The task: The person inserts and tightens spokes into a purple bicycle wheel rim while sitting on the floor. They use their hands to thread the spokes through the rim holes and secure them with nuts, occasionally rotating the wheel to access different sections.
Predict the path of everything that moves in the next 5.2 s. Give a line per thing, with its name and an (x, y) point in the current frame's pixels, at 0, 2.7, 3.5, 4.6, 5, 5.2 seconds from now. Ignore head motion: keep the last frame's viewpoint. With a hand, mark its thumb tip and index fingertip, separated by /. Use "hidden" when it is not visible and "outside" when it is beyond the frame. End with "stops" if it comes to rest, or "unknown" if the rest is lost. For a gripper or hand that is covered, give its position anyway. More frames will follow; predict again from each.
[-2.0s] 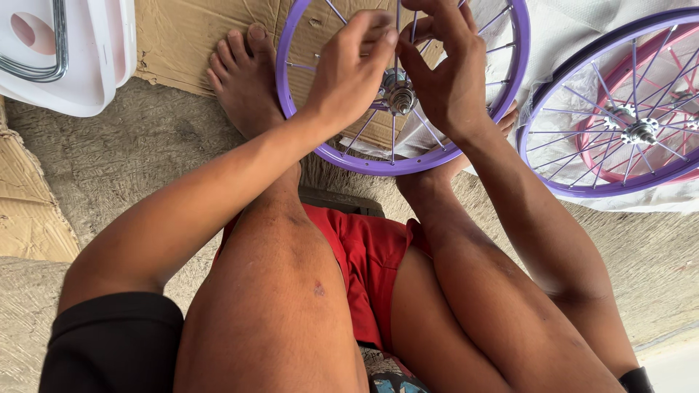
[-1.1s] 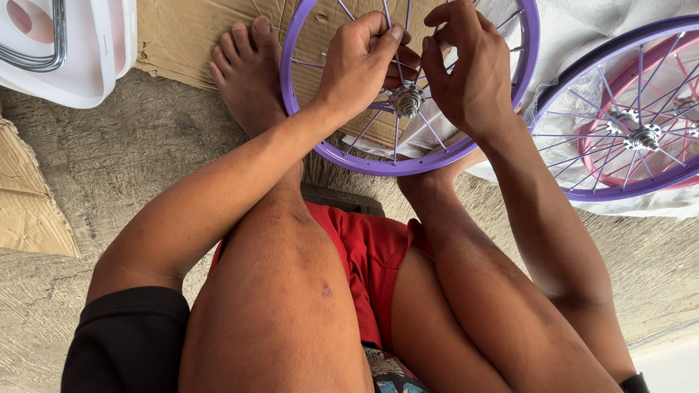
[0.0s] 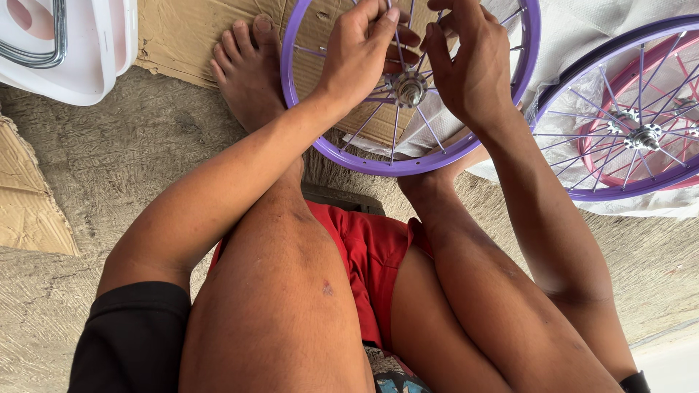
purple spoked bicycle wheel: (410, 71) hidden (411, 44) (408, 48) (409, 69) (405, 83)
right hand: (437, 34)/(442, 11) (387, 108)/(391, 86) (481, 81)/(475, 68) outside (586, 1)/outside (603, 15)/(594, 13)

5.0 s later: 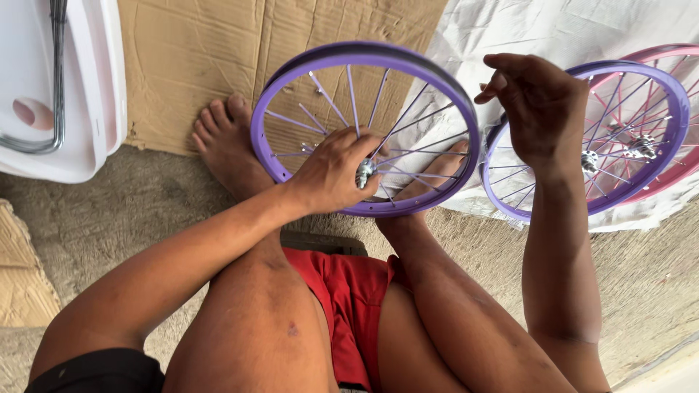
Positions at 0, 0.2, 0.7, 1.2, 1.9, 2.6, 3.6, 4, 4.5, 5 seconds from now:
purple spoked bicycle wheel: (366, 133) (363, 145) (355, 170) (348, 184) (347, 182) (346, 181) (347, 177) stops
small silver spoke nut: hidden hidden (463, 156) (462, 199) (441, 204) (441, 204) (441, 198) (440, 196) stops
left hand: (377, 176)/(381, 147) (371, 195)/(375, 162) (356, 216)/(366, 193) (344, 224)/(360, 208) (345, 222)/(361, 206) (347, 218)/(361, 207) (345, 219)/(364, 202) (345, 218)/(364, 201) stops
right hand: (495, 74)/(490, 68) (504, 88)/(499, 85) (489, 178)/(472, 155) (467, 210)/(471, 190) (457, 227)/(449, 198) (465, 228)/(450, 191) (460, 222)/(448, 188) (466, 219)/(447, 191) (461, 226)/(451, 194) (460, 210)/(451, 182)

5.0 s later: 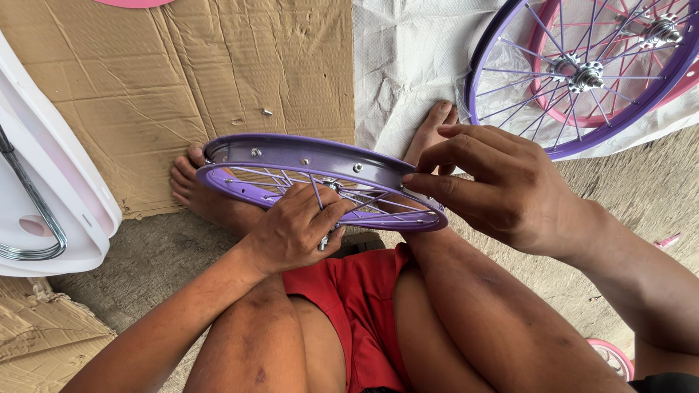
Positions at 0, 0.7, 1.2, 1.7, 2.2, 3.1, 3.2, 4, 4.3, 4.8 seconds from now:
right hand: (435, 195)/(410, 172) (432, 202)/(407, 170) (436, 202)/(396, 168) (429, 199)/(412, 171) (431, 204)/(419, 183) (424, 202)/(412, 183) (426, 203)/(413, 183) (433, 207)/(408, 174) (434, 206)/(409, 176) (433, 200)/(415, 173)

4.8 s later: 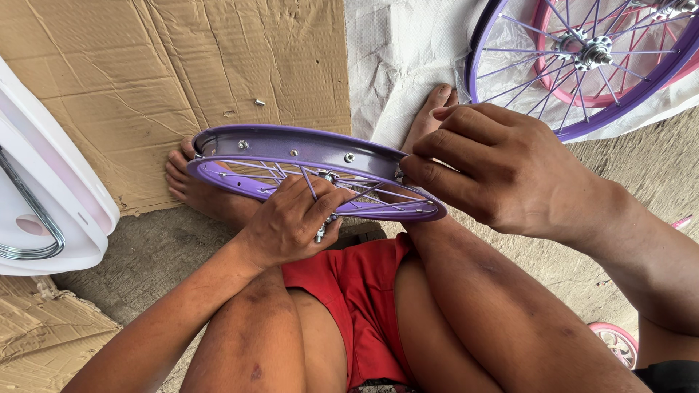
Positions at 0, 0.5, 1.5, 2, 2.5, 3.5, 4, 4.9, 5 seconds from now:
purple spoked bicycle wheel: (318, 175) (318, 175) (317, 177) (316, 177) (316, 176) (317, 177) (324, 166) (339, 152) (339, 150)
small silver spoke nut: (400, 175) (400, 174) (398, 177) (398, 176) (398, 175) (401, 177) (413, 162) (443, 138) (450, 135)
left hand: (335, 218)/(349, 191) (335, 218)/(349, 191) (336, 220)/(348, 193) (335, 220)/(348, 194) (336, 220)/(348, 192) (337, 220)/(350, 192) (344, 218)/(356, 186) (363, 206)/(369, 176) (364, 208)/(368, 177)
right hand: (429, 189)/(409, 161) (432, 191)/(404, 158) (429, 194)/(402, 164) (425, 191)/(398, 161) (426, 186)/(401, 161) (427, 192)/(404, 164) (421, 165)/(416, 144) (440, 145)/(437, 127) (446, 142)/(441, 122)

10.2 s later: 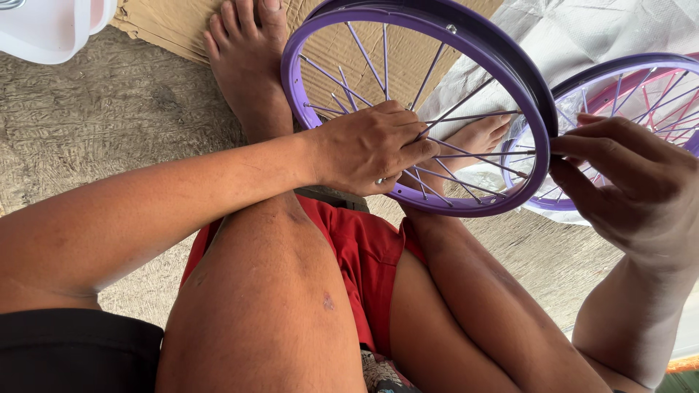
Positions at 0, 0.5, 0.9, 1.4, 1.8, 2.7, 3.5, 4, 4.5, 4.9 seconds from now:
purple spoked bicycle wheel: (419, 107) (416, 113) (410, 111) (405, 115) (398, 140) (399, 134) (410, 126) stops
small silver spoke nut: hidden hidden hidden hidden (487, 124) (464, 108) (480, 96) (476, 101) (482, 99) (459, 109)
left hand: (399, 171)/(434, 147) (395, 197)/(434, 151) (397, 157)/(431, 139) (386, 153)/(416, 143) (394, 171)/(412, 164) (385, 165)/(418, 156) (401, 160)/(424, 153) (405, 163)/(435, 147) (406, 162)/(441, 143) (406, 162)/(436, 148)
right hand: (538, 157)/(551, 140) (448, 10)/outside (391, 15)/outside outside (493, 144)/(503, 114) (472, 122)/(476, 97) (488, 132)/(485, 87) (490, 133)/(485, 89) (493, 131)/(495, 82) (489, 40)/outside

